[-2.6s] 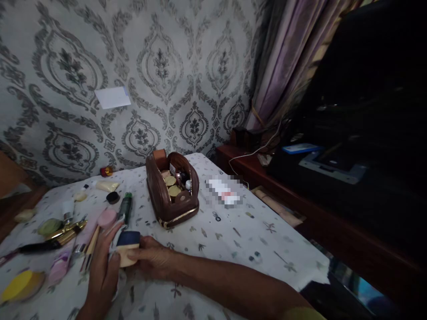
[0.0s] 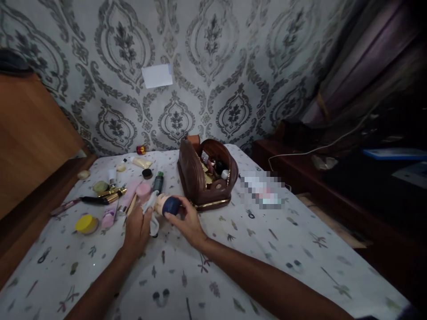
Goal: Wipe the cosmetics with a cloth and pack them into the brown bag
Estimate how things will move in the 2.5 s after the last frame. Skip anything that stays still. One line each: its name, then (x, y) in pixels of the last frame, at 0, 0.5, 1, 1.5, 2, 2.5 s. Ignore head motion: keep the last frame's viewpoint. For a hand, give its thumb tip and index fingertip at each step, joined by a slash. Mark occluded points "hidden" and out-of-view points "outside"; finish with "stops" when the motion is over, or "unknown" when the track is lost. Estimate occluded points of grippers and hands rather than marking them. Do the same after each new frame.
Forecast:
cream jar with navy blue lid: (167, 206) (160, 219) (160, 216) (160, 214) (155, 217) (161, 214)
white cloth wipe: (153, 219) (147, 229) (149, 221) (149, 225) (140, 233) (147, 230)
left hand: (152, 207)/(155, 203) (153, 202)/(160, 201) (154, 204)/(156, 203) (152, 205)/(156, 207) (150, 206)/(154, 212) (154, 203)/(161, 212)
right hand: (165, 214)/(170, 198) (157, 232)/(159, 206) (157, 229)/(163, 204) (157, 226)/(164, 202) (156, 231)/(161, 203) (158, 228)/(164, 201)

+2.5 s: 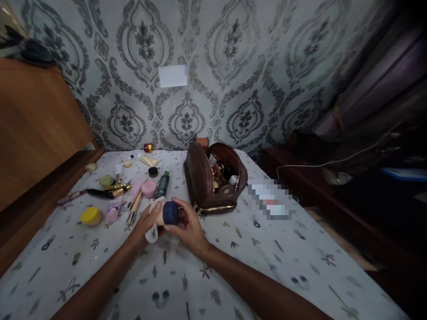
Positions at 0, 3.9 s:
cream jar with navy blue lid: (167, 213) (205, 151)
right hand: (163, 227)/(171, 200) (207, 158)/(208, 153)

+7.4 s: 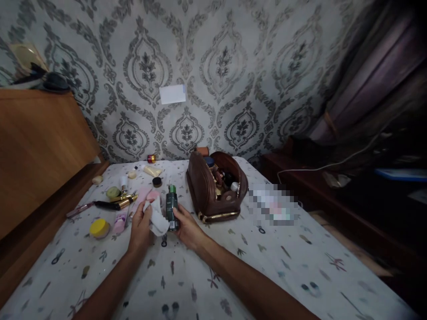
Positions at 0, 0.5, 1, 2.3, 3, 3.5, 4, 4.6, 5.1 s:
dark green bottle: (171, 208) (159, 221) (164, 207) (175, 221) (176, 224) (174, 216) (167, 215) (155, 221) (156, 220)
white cloth wipe: (157, 219) (152, 238) (164, 228) (167, 235) (152, 258) (152, 247) (148, 235) (144, 225) (146, 219)
left hand: (153, 204)/(153, 199) (152, 213)/(153, 213) (170, 217)/(166, 205) (178, 225)/(175, 210) (170, 214)/(176, 228) (163, 207)/(168, 219) (145, 200)/(153, 207) (138, 200)/(145, 201) (147, 203)/(141, 195)
right hand: (172, 207)/(170, 204) (159, 231)/(163, 216) (167, 214)/(169, 201) (173, 209)/(172, 205) (183, 198)/(183, 201) (192, 198)/(187, 188) (186, 205)/(188, 206) (166, 226)/(172, 232) (162, 232)/(164, 241)

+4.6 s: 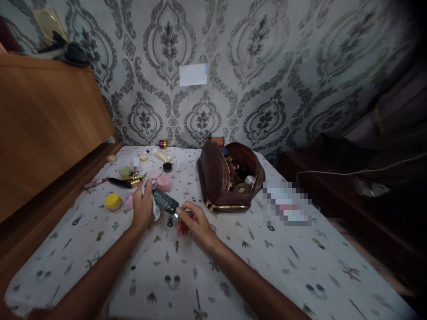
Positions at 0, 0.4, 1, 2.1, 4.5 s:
dark green bottle: (165, 202) (165, 202) (174, 193) (180, 206) (191, 226)
white cloth wipe: (154, 204) (156, 199) (174, 221) (162, 211) hidden
left hand: (150, 180)/(156, 182) (158, 184)/(153, 176) (183, 201)/(178, 192) (169, 192)/(167, 194) (181, 226)/(178, 216)
right hand: (176, 207)/(180, 215) (172, 213)/(173, 222) (178, 213)/(179, 212) (184, 208)/(187, 201) (192, 223)/(199, 209)

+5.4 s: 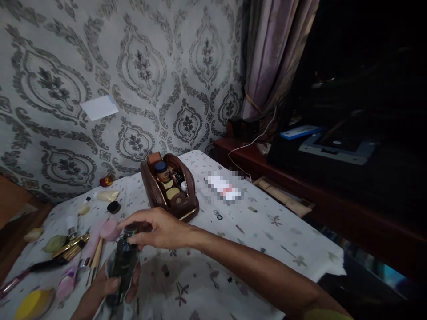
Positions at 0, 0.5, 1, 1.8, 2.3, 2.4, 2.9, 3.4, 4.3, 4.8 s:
dark green bottle: (123, 262) (134, 237) (138, 234) (128, 231) (146, 188) (161, 163) (160, 165) (157, 175) stops
white cloth wipe: (108, 284) (117, 268) (124, 253) (129, 267) (113, 241) (118, 249) hidden hidden hidden hidden
right hand: (127, 241)/(113, 232) (138, 238)/(150, 229) (153, 237)/(147, 229) (139, 249)/(149, 244) (164, 197)/(168, 192) (176, 169)/(180, 167) (160, 158)/(158, 157) (153, 168)/(152, 168) (157, 173)/(156, 170) (160, 170)/(155, 171)

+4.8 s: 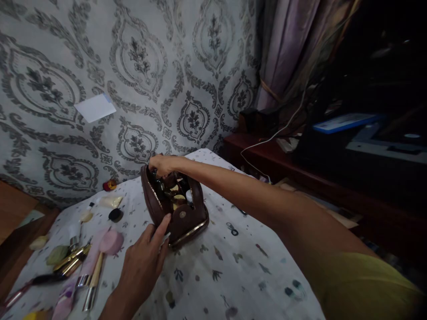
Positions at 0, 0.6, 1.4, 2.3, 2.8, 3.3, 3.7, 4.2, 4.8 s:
white cloth wipe: hidden hidden (164, 240) (126, 273) (121, 275) hidden hidden hidden hidden
left hand: (163, 237)/(168, 215) (163, 237)/(168, 214) (162, 240)/(168, 216) (112, 252)/(124, 242) (117, 253)/(125, 243) (84, 252)/(98, 265) (75, 250)/(82, 267) (55, 257)/(68, 247) (37, 246)/(40, 246)
right hand: (161, 175)/(155, 177) (159, 179)/(151, 171) (162, 172)/(160, 174) (131, 265)/(125, 271) (123, 270)/(121, 279) (114, 290)/(128, 295) stops

